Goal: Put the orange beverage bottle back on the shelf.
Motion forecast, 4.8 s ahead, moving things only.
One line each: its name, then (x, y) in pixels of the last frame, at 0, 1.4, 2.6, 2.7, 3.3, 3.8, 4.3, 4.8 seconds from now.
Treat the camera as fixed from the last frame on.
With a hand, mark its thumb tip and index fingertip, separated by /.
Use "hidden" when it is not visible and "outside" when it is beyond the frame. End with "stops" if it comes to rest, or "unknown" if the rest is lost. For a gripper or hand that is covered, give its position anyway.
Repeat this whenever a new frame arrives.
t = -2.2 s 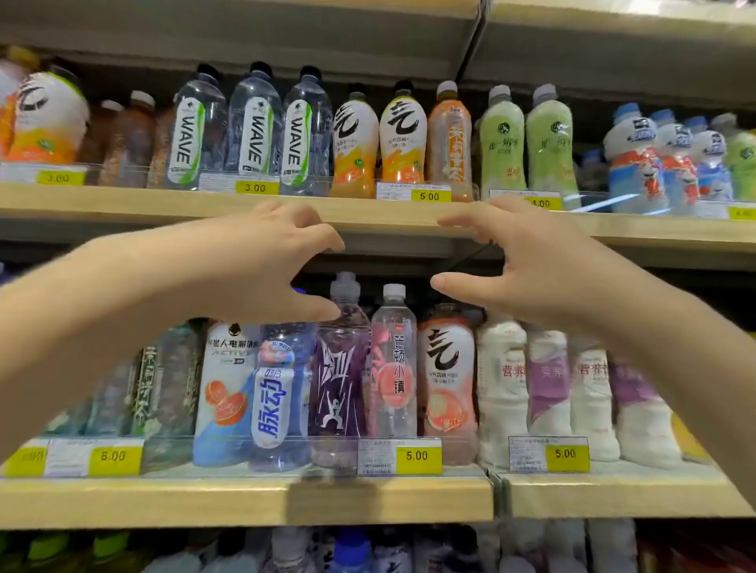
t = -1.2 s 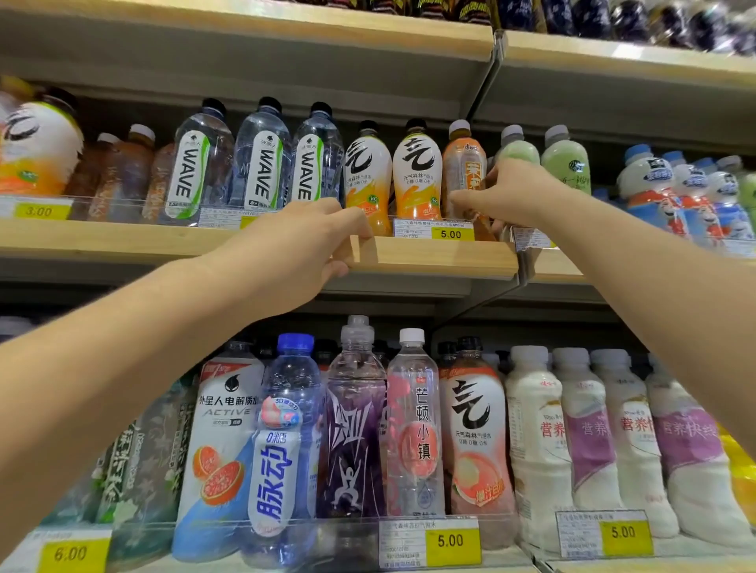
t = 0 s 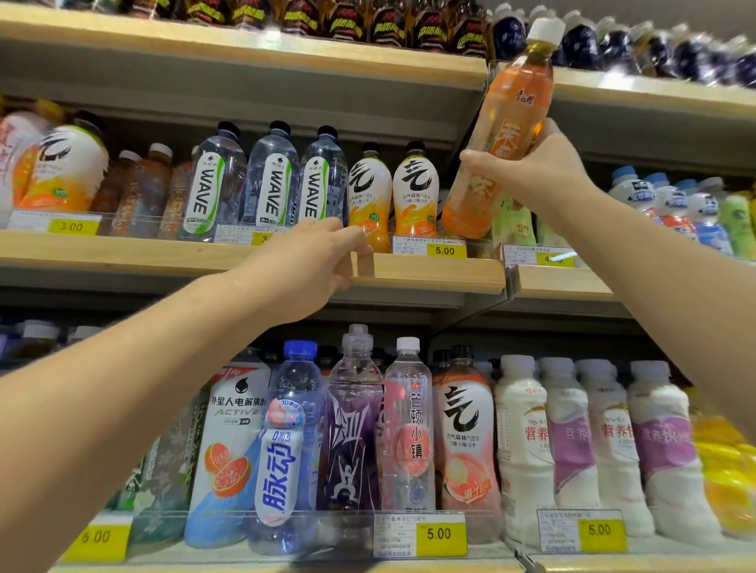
orange tea bottle with white cap: (502, 136) (193, 140) (103, 102) (109, 116) (133, 164) (155, 168) (151, 173) (151, 182)
left hand: (351, 278)/(370, 246) (71, 276)/(94, 235) outside outside outside outside outside outside
right hand: (464, 149)/(507, 124) (151, 98)/(216, 134) (61, 73)/(127, 104) (62, 88)/(135, 116) (94, 154)/(151, 170) (124, 165)/(175, 141) (119, 168)/(174, 133) (31, 148)/(95, 147)

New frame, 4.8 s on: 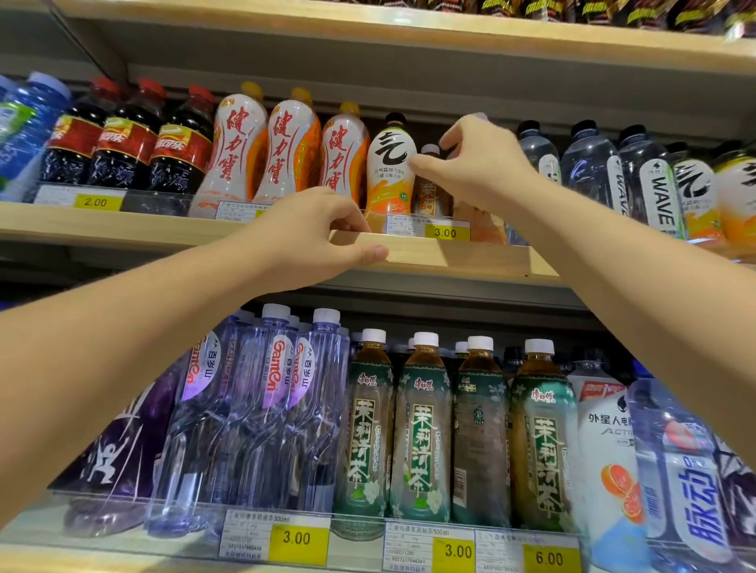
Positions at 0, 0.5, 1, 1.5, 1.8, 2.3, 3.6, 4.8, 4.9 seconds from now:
orange and white soda bottle with black cap: (391, 172) (391, 172) (415, 119) (524, 119) (653, 154) outside outside outside outside
left hand: (389, 245)/(371, 227) (381, 246)/(365, 226) (380, 244)/(373, 224) (449, 245)/(435, 230) (548, 259)/(519, 241) (634, 267)/(615, 252) outside outside outside
right hand: (409, 153)/(439, 150) (353, 189)/(395, 191) (378, 116)/(417, 132) (495, 109)/(515, 128) (653, 140)/(636, 158) outside/(746, 169) outside outside outside

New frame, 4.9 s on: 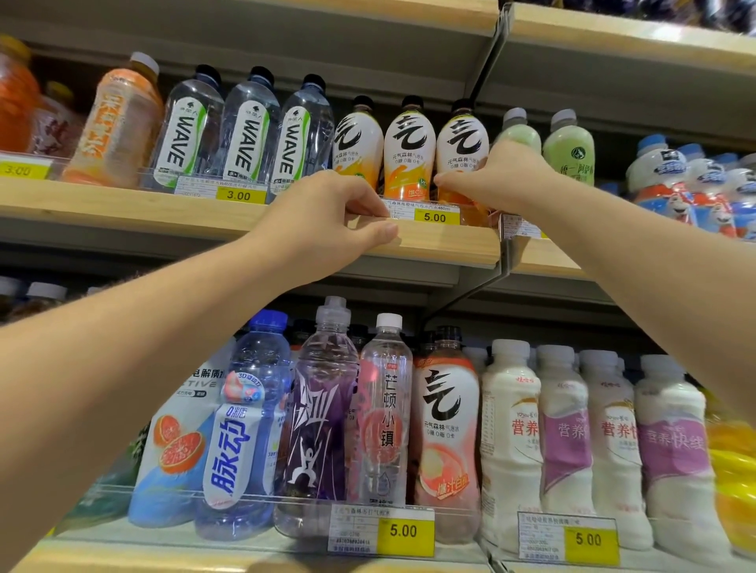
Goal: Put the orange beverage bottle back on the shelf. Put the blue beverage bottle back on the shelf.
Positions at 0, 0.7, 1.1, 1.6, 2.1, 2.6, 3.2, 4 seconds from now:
left hand: (400, 221)/(390, 209) (395, 223)/(390, 209) (367, 237)/(382, 204) (271, 422)/(286, 374) (236, 558)/(258, 505) outside/(224, 563) outside/(224, 557) outside/(204, 559)
right hand: (437, 172)/(476, 182) (439, 178)/(478, 179) (453, 187)/(480, 179) (388, 248)/(435, 210) (313, 361)/(359, 318) (303, 351)/(348, 324) (286, 343)/(327, 286) (226, 358)/(267, 343)

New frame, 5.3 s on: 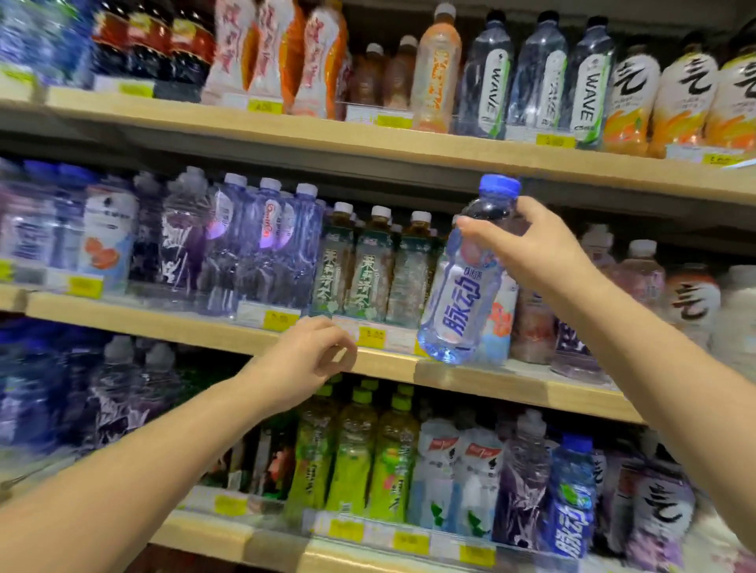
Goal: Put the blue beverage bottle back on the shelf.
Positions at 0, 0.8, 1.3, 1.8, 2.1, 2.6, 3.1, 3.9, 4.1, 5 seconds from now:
blue Mizone bottle with blue cap: (470, 272) (175, 229) outside outside outside outside outside outside stops
left hand: (341, 363)/(352, 353) (139, 320)/(139, 313) (0, 303)/(7, 294) outside outside outside outside outside outside outside
right hand: (463, 219)/(475, 214) (176, 176)/(203, 181) (4, 158)/(45, 168) outside outside outside outside outside/(9, 168) outside/(14, 154) outside

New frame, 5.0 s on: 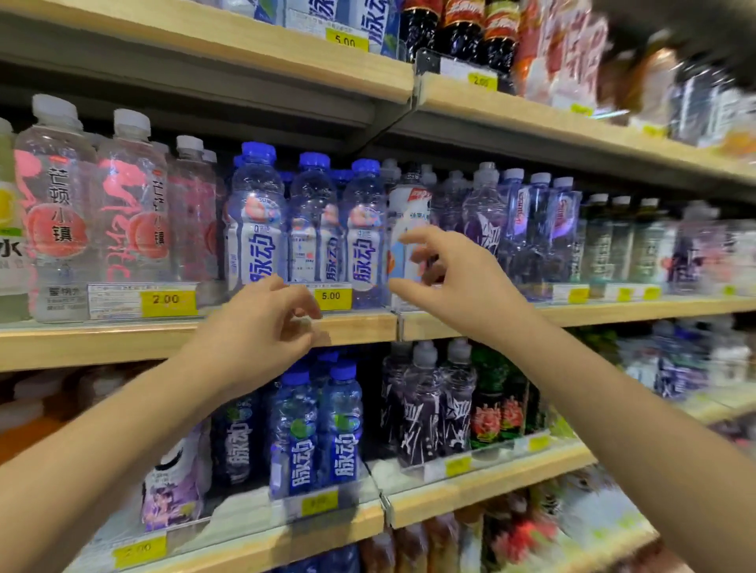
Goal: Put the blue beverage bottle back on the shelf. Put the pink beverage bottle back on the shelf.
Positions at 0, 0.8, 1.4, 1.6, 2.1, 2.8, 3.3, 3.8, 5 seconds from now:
pink peach water bottle with white cap: hidden (707, 250) (707, 250) (707, 250) (707, 250) (707, 250) (707, 250) (711, 248) (717, 270)
left hand: (316, 331)/(322, 319) (721, 336)/(697, 319) outside/(751, 302) outside/(744, 301) (744, 309)/(730, 299) (730, 305)/(725, 299) (730, 304)/(727, 297) (732, 304)/(728, 297) (666, 312)/(668, 306)
right hand: (391, 280)/(398, 240) outside outside outside outside (754, 240)/(747, 222) (710, 224)/(706, 208) (733, 230)/(716, 211) (752, 245)/(719, 233)

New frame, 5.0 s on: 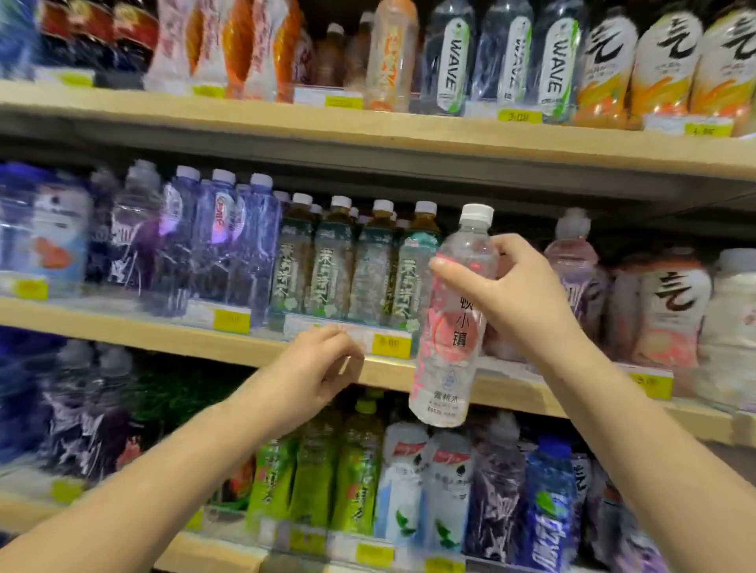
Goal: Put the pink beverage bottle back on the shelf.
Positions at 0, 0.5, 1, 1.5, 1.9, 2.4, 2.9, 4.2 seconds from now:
pink peach water bottle with white cap: (455, 317) (289, 316) (175, 281) (36, 268) outside outside outside outside
left hand: (350, 371)/(358, 364) (227, 360)/(229, 340) (116, 333)/(119, 322) outside outside outside outside outside
right hand: (434, 265)/(465, 250) (249, 257)/(297, 251) (123, 221)/(188, 214) outside/(45, 215) outside outside outside outside

